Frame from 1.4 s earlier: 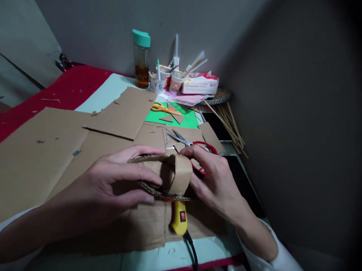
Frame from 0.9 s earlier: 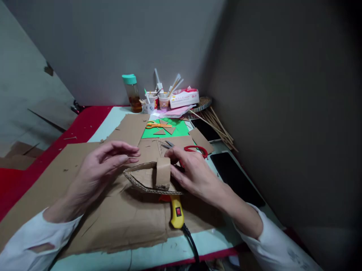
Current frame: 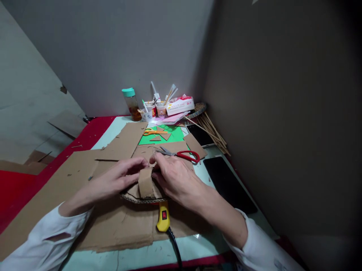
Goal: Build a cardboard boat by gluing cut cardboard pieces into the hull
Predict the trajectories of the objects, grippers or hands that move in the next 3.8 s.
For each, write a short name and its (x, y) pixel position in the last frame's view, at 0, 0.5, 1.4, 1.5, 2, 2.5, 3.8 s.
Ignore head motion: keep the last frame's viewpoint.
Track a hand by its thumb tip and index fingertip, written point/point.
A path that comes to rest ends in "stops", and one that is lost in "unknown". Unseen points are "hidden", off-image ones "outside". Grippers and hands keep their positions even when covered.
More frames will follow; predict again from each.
cardboard boat with arched canopy: (145, 187) (144, 176) (136, 184) (137, 185) (141, 190) (143, 191) (120, 175)
left hand: (149, 175)/(150, 173) (138, 170)/(139, 166) (132, 175)/(137, 174) (133, 178)/(139, 177) (142, 183)/(145, 180) (141, 182)/(147, 179) (112, 165)/(115, 162)
right hand: (158, 172)/(152, 167) (165, 150)/(164, 144) (150, 171)/(151, 175) (149, 175)/(150, 171) (152, 179)/(148, 180) (151, 178)/(149, 178) (151, 166)/(162, 183)

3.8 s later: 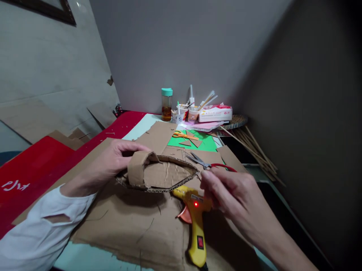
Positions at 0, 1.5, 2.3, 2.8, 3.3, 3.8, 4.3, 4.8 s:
cardboard boat with arched canopy: (157, 173) (174, 177) (161, 167) (159, 169) (159, 170) (156, 169) (162, 173) (162, 172)
yellow hot glue gun: (195, 209) (195, 209) (195, 209) (195, 209) (195, 206) (252, 191) (226, 160) (224, 176)
left hand: (151, 159)/(153, 158) (162, 165)/(170, 159) (157, 153)/(159, 157) (160, 156)/(156, 164) (158, 154)/(153, 162) (155, 157)/(153, 162) (156, 168)/(152, 178) (159, 177)/(156, 187)
right hand: (201, 173)/(208, 199) (175, 193)/(177, 194) (160, 179)/(162, 182) (191, 208)/(203, 208) (191, 222)/(200, 205) (238, 204)/(240, 203) (206, 173)/(201, 170) (207, 186)/(205, 195)

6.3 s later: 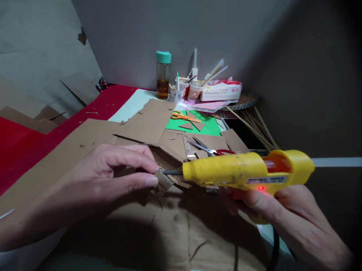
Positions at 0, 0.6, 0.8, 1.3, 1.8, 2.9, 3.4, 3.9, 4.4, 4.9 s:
yellow hot glue gun: (256, 176) (258, 177) (260, 177) (261, 177) (261, 177) (261, 180) (241, 205) (202, 215) (201, 229) (201, 229)
left hand: (160, 176)/(161, 188) (158, 176)/(158, 188) (159, 175)/(158, 186) (156, 174)/(155, 186) (156, 172)/(152, 183) (155, 169)/(151, 180) (158, 158)/(155, 154) (171, 149)/(163, 141) (170, 146)/(163, 139) (160, 152)/(161, 143)
right hand: (240, 190)/(234, 209) (238, 188)/(232, 206) (236, 187)/(235, 209) (238, 189)/(235, 211) (240, 189)/(240, 213) (236, 188)/(240, 214) (217, 217)/(217, 225) (199, 208)/(219, 227) (179, 159)/(174, 159) (185, 152)/(178, 153)

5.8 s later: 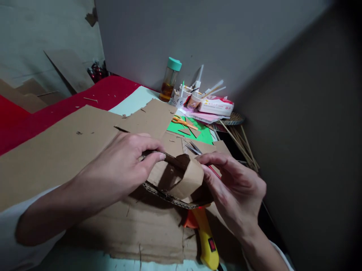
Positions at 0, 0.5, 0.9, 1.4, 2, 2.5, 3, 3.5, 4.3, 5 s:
cardboard boat with arched canopy: (178, 181) (177, 183) (177, 185) (173, 179) (163, 163) (182, 148) (175, 153) (159, 158) (164, 174) (153, 155)
left hand: (166, 152)/(169, 157) (165, 153)/(168, 162) (165, 154)/(170, 164) (166, 155)/(166, 160) (168, 140)/(162, 142) (173, 134)/(187, 136) (157, 128)/(184, 134) (152, 131)/(181, 150) (170, 142)/(190, 163) (159, 126)/(170, 158)
right hand: (199, 164)/(198, 167) (196, 167)/(195, 170) (194, 169)/(193, 172) (188, 166)/(187, 166) (185, 165)/(183, 168) (206, 152)/(197, 156) (207, 156)/(189, 172) (203, 154)/(196, 152) (190, 177)/(186, 153) (225, 151)/(214, 136)

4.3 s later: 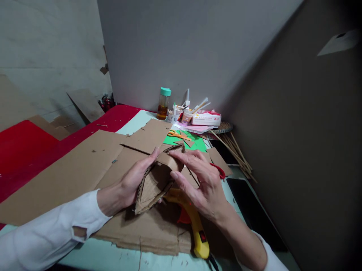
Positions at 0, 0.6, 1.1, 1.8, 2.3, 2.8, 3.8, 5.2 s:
cardboard boat with arched canopy: (158, 178) (149, 162) (154, 163) (156, 165) (156, 165) (158, 164) (161, 166) (137, 122)
left hand: (161, 150)/(178, 166) (153, 140)/(162, 163) (146, 135)/(149, 141) (130, 129)/(129, 128) (136, 153)/(136, 157) (134, 156)/(137, 153) (148, 151)/(145, 155) (117, 121)/(120, 123)
right hand: (172, 172)/(167, 155) (197, 151)/(190, 142) (175, 168)/(174, 170) (196, 154)/(199, 156) (210, 154)/(214, 161) (203, 156)/(206, 162) (196, 159)/(195, 158) (151, 157)/(153, 149)

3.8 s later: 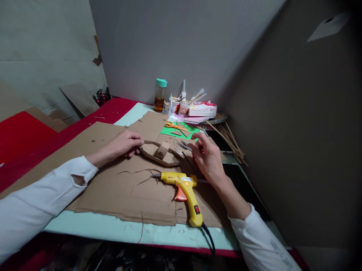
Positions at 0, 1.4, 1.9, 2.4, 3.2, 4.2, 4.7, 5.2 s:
cardboard boat with arched canopy: (159, 154) (134, 112) (138, 115) (141, 118) (146, 128) (157, 149) (159, 152) (157, 154)
left hand: (146, 141)/(144, 144) (114, 112)/(118, 114) unknown
right hand: (192, 144)/(191, 144) (149, 146)/(151, 139) (107, 183)/(117, 173) (55, 269)/(77, 225) unknown

